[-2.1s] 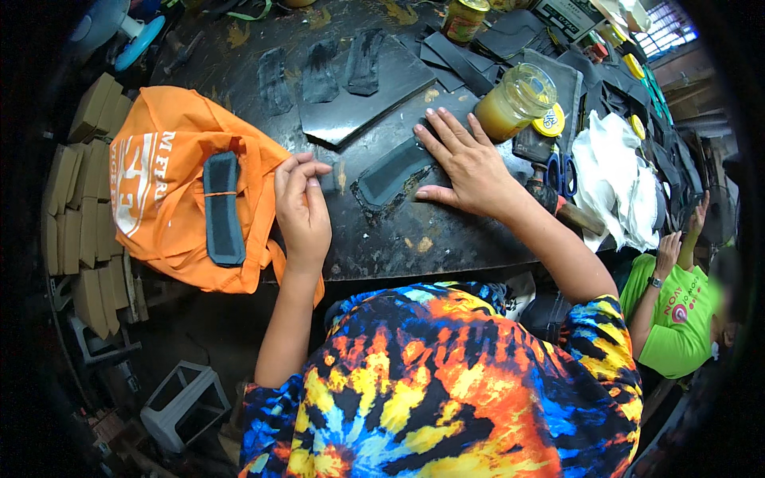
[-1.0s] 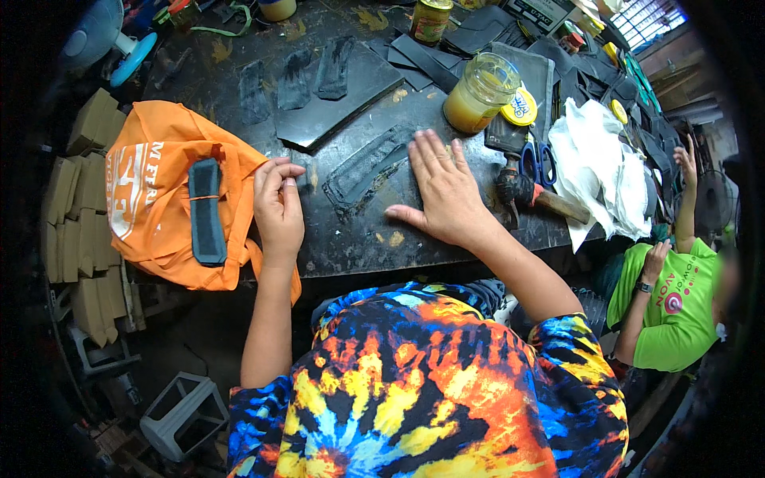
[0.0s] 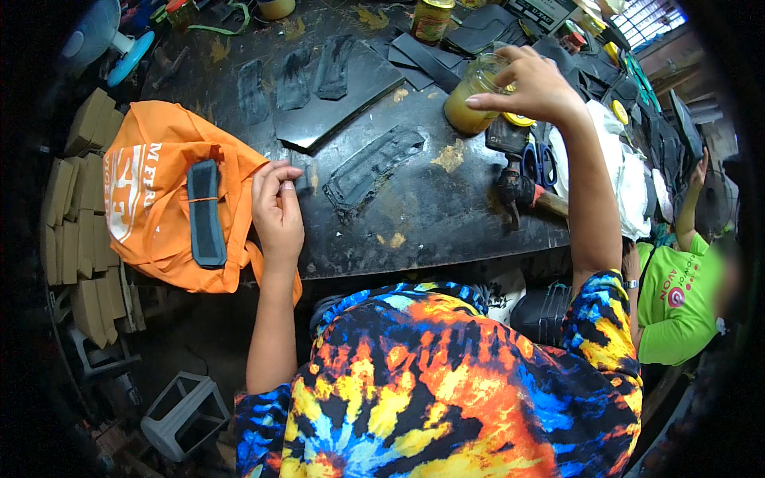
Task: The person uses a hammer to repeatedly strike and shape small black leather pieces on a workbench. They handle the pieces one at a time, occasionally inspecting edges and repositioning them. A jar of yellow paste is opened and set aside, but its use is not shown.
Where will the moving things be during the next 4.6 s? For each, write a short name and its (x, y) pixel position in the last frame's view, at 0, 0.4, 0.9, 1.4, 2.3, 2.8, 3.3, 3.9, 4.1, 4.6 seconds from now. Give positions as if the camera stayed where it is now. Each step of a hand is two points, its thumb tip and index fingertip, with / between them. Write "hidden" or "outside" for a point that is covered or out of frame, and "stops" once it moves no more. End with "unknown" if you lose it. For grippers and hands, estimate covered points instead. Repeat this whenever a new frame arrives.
black leather piece: (373, 166) (373, 166) (373, 166) (373, 166) (398, 157) (408, 162) (384, 68) (392, 57) stops
stack of black leather pieces: (206, 213) (206, 213) (206, 213) (206, 213) (206, 213) (206, 213) (206, 213) (204, 217) (204, 218) (238, 192)
orange rubber band: (203, 200) (203, 200) (203, 200) (203, 200) (203, 200) (203, 200) (203, 200) (201, 203) (201, 204) (231, 176)
left hand: (286, 182)/(297, 174) (291, 186)/(302, 178) (290, 192)/(303, 183) (266, 175)/(281, 164) (389, 164)/(388, 121) (393, 171)/(399, 149) (385, 47)/(370, 25) (254, 91)/(238, 71) (218, 209)/(190, 197) (264, 182)/(254, 159)
right hand: (473, 97)/(504, 83) (418, 251)/(413, 165) (378, 252)/(378, 175) (373, 261)/(359, 210) (405, 205)/(414, 153) (447, 236)/(463, 180) (435, 246)/(456, 183) (450, 228)/(467, 175) (448, 221)/(463, 168) (413, 220)/(413, 151)

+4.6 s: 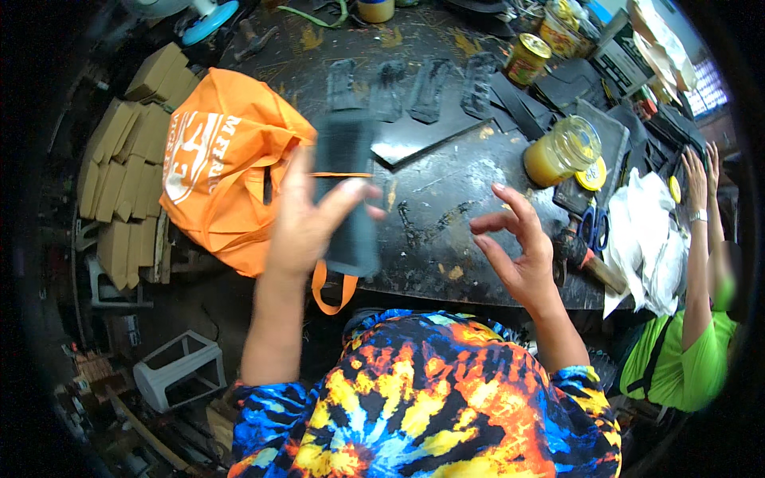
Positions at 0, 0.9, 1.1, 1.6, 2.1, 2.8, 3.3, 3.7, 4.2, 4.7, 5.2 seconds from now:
stack of black leather pieces: (347, 191) (497, 276) (462, 256) (283, 191) (282, 181) (281, 185) (291, 181) (289, 180) (298, 197) stops
orange rubber band: (342, 174) (524, 261) hidden hidden hidden hidden hidden hidden hidden hidden hidden
left hand: (362, 184)/(351, 158) (497, 276)/(511, 231) (463, 257)/(470, 227) (282, 192)/(273, 164) (287, 194)/(268, 171) (272, 191)/(267, 183) (288, 197)/(283, 184) (283, 198)/(273, 189) (431, 192)/(434, 172) (442, 186)/(451, 164) (434, 221)/(448, 200)
right hand: (480, 244)/(496, 185) (548, 269)/(551, 206) (594, 212)/(605, 177) (587, 198)/(600, 171) (582, 193)/(597, 165) (578, 198)/(596, 165) (600, 200)/(617, 174) (607, 202)/(633, 175) (583, 202)/(609, 167) (545, 177)/(571, 143) (562, 199)/(572, 163)

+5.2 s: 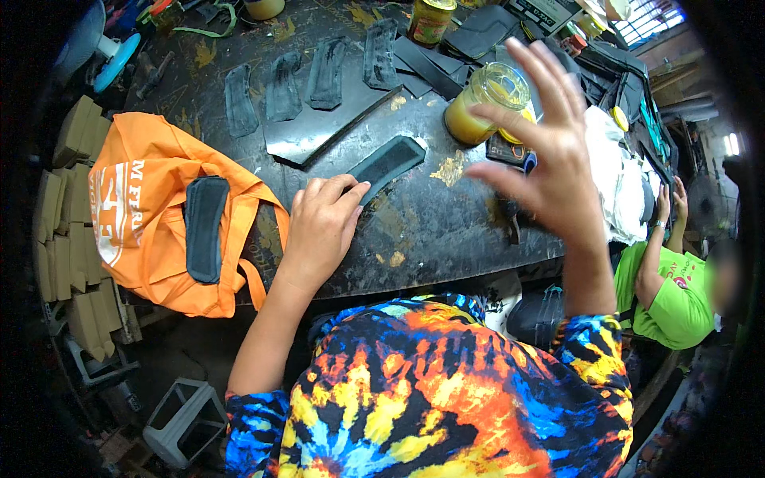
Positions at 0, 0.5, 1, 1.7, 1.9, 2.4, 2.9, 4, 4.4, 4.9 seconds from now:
left hand: (357, 212)/(365, 186) (362, 215)/(363, 186) (312, 224)/(314, 212) (298, 223)/(301, 210) (305, 229)/(316, 216) (314, 235)/(333, 223) (298, 223)/(304, 205) (294, 220)/(298, 202) (293, 225)/(297, 207) (304, 181)/(313, 161)
right hand: (489, 155)/(490, 112) (408, 194)/(426, 145) (389, 217)/(376, 154) (407, 247)/(399, 197) (489, 123)/(514, 82) (545, 97)/(568, 82) (400, 221)/(428, 152) (379, 279)/(359, 212) (365, 287)/(358, 210) (403, 215)/(411, 160)

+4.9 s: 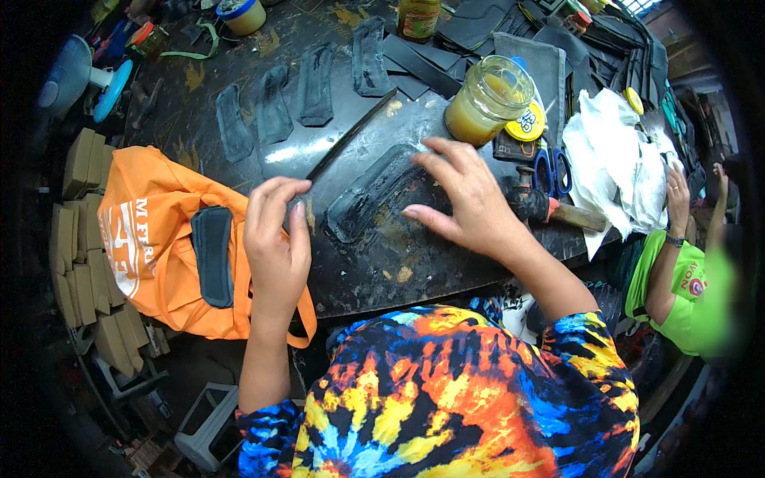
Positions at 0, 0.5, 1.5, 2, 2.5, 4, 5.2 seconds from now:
black leather piece: (372, 191) (392, 173) (340, 85) stops
left hand: (299, 204)/(306, 184) (389, 170)/(387, 151) (256, 146)/(266, 111) (312, 226)/(330, 213) (315, 229)/(333, 217) (284, 225)/(294, 214) (311, 205)/(305, 177)
right hand: (405, 226)/(409, 168) (409, 221)/(407, 151) (463, 127)/(497, 87) (472, 185)/(482, 146) (406, 209)/(423, 141) (396, 251)/(397, 169) (418, 221)/(428, 174)

